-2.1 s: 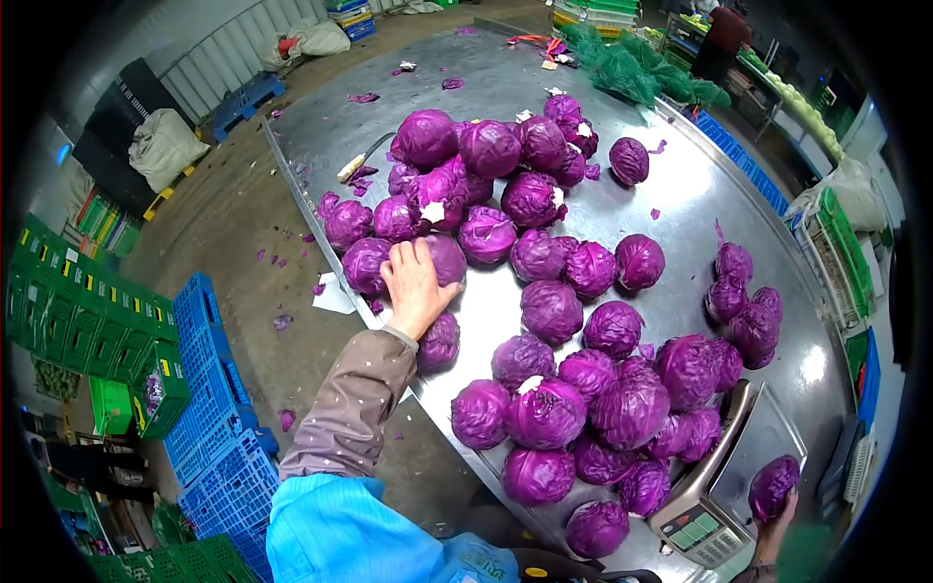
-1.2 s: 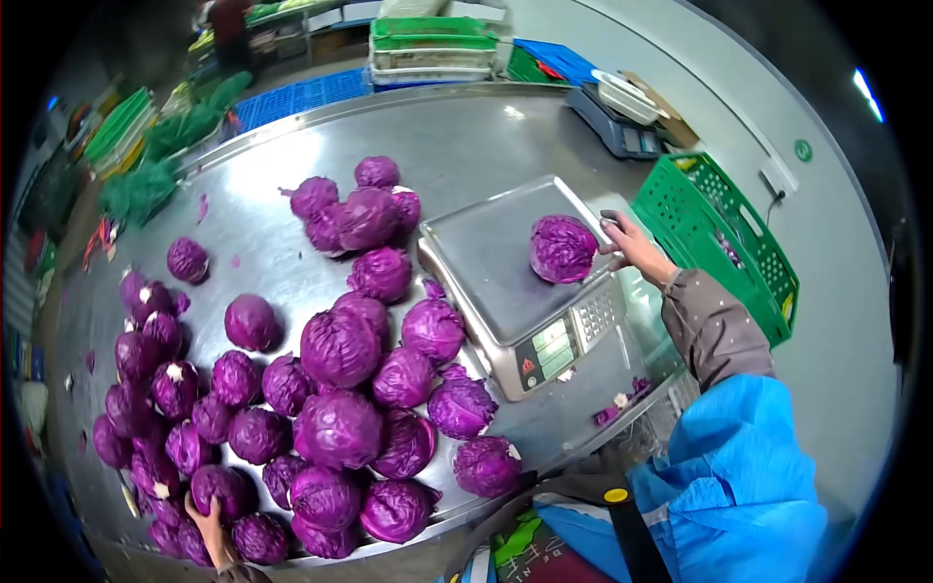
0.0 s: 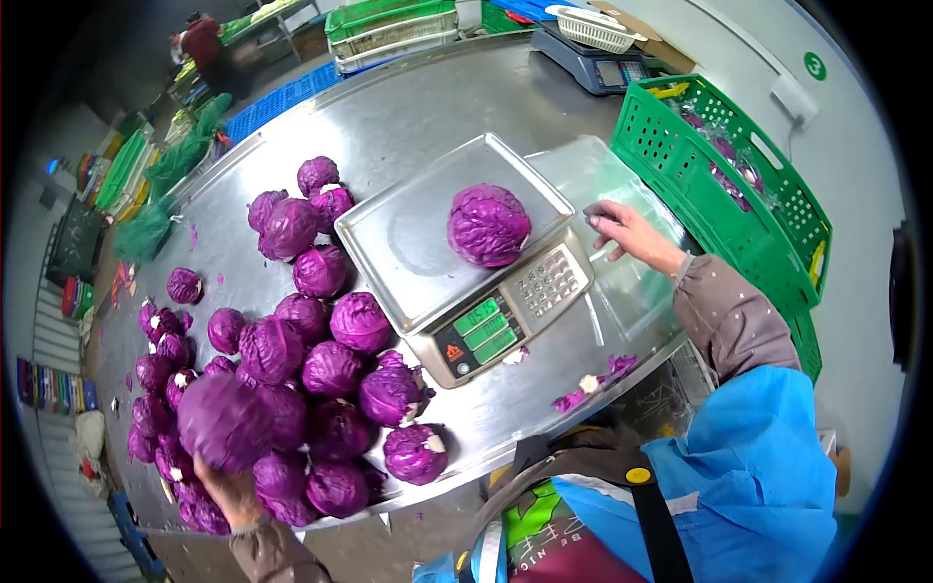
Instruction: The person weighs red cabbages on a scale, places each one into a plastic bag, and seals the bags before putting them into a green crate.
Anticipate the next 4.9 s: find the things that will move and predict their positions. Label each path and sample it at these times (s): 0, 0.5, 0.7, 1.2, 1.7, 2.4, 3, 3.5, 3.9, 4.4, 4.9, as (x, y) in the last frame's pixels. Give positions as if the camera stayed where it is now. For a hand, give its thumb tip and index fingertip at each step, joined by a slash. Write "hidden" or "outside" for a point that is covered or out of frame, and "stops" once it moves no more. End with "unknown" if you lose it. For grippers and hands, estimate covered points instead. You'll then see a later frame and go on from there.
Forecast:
wrinkled red cabbage: (488, 226) (488, 226) (488, 226) (478, 227) (535, 320) (495, 416) stops
round red cabbage: (226, 421) (488, 251) (478, 235) (418, 232) (393, 265) (393, 265) (406, 262) (682, 276) (753, 332) (778, 295) (714, 285)
clear plastic bag: hidden hidden hidden hidden hidden hidden hidden (663, 222) (644, 246) (653, 248) (692, 259)
left hand: (191, 453)/(201, 425) (394, 272)/(359, 266) (398, 252)/(362, 250) (400, 236)/(369, 245) (365, 260)/(341, 256) (327, 284)/(324, 276) (352, 267)/(367, 258) (588, 271)/(577, 257) (636, 302)/(641, 288) (637, 275)/(639, 269) (705, 297)/(701, 288)
right hand: (592, 222)/(588, 218) (629, 242)/(614, 232) (607, 235)/(589, 218) (479, 230)/(473, 179) (547, 303)/(516, 274) (517, 290)/(509, 276) (407, 301)/(426, 238) (663, 269)/(622, 269) (726, 362)/(720, 336) (758, 288)/(729, 286) (711, 294)/(686, 300)

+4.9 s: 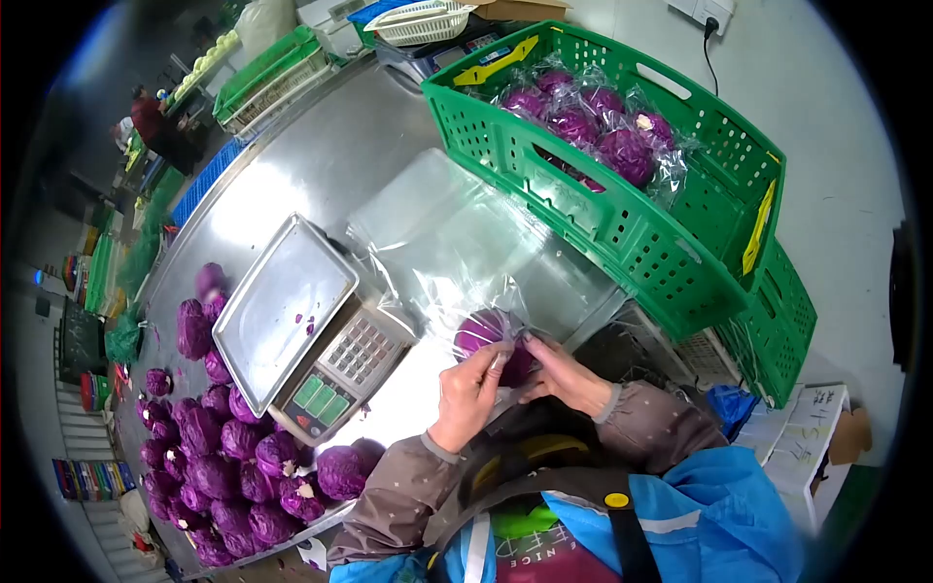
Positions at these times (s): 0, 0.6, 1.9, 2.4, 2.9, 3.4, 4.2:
round red cabbage: (494, 344) (402, 403) (357, 433) (357, 433) (367, 424) (361, 423) (414, 426)
clear plastic bag: (469, 309) (422, 378) (377, 442) (374, 432) (388, 428) (364, 427) (421, 423)
left hand: (494, 355)/(494, 341) (347, 357)/(349, 349) (382, 492)/(408, 489) (340, 494)/(380, 490) (388, 450)/(374, 449) (352, 450)/(356, 449) (394, 450)/(406, 453)
right hand: (527, 339)/(512, 342) (466, 371)/(479, 367) (406, 510)/(386, 496) (609, 469)/(600, 448) (424, 382)/(411, 363) (405, 368)/(413, 362) (438, 353)/(433, 325)

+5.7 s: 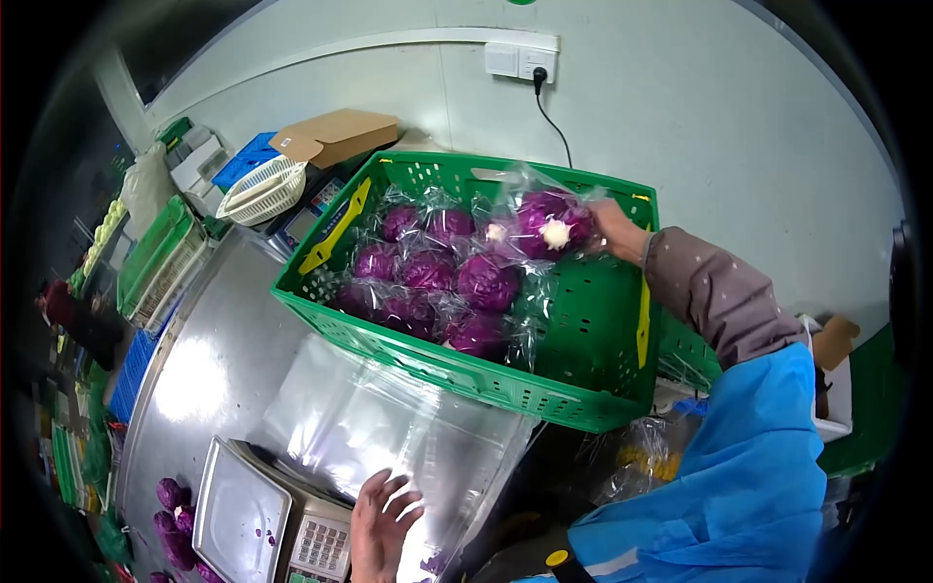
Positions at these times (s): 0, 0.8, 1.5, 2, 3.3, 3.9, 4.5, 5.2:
wrinkled red cabbage: outside outside outside (240, 554) (237, 553) (211, 545) (209, 551) (246, 555)
left hand: (365, 500)/(385, 473) outside outside outside/(216, 572) (224, 564)/(209, 545) (187, 565)/(197, 545) (183, 570)/(191, 550) (197, 574)/(190, 559)
right hand: (578, 215)/(568, 216) (494, 183)/(492, 175) outside (235, 539)/(242, 518) (369, 573)/(338, 544) (363, 566)/(326, 543) (363, 564)/(326, 541) (349, 573)/(325, 558)

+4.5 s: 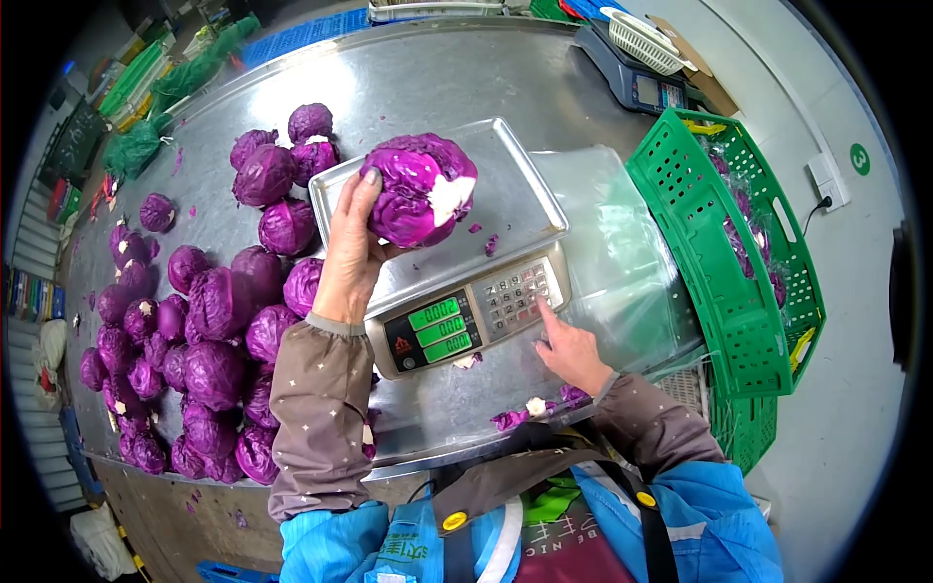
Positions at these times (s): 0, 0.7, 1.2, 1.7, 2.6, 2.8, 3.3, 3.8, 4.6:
wrinkled red cabbage: (418, 189) (437, 237) (437, 237) (437, 237) (629, 410) (645, 450) (661, 449) (629, 370) (581, 396)
clear plastic bag: hidden hidden hidden hidden (649, 284) (629, 286) (640, 319) (660, 345) (601, 386)
left hand: (369, 172)/(384, 168) (365, 198)/(348, 179) (277, 222)/(285, 207) (293, 225)/(302, 209) (616, 348)/(615, 326) (619, 354)/(628, 339) (618, 329)/(623, 324) (675, 390)/(680, 379) (600, 373)/(597, 362)
right hand: (539, 347)/(541, 297) (535, 345)/(532, 312) (547, 320)/(545, 294) (529, 246)/(528, 222) (667, 396)/(634, 386) (681, 436)/(650, 426) (700, 440)/(665, 417) (660, 363)/(639, 355) (620, 390)/(626, 370)

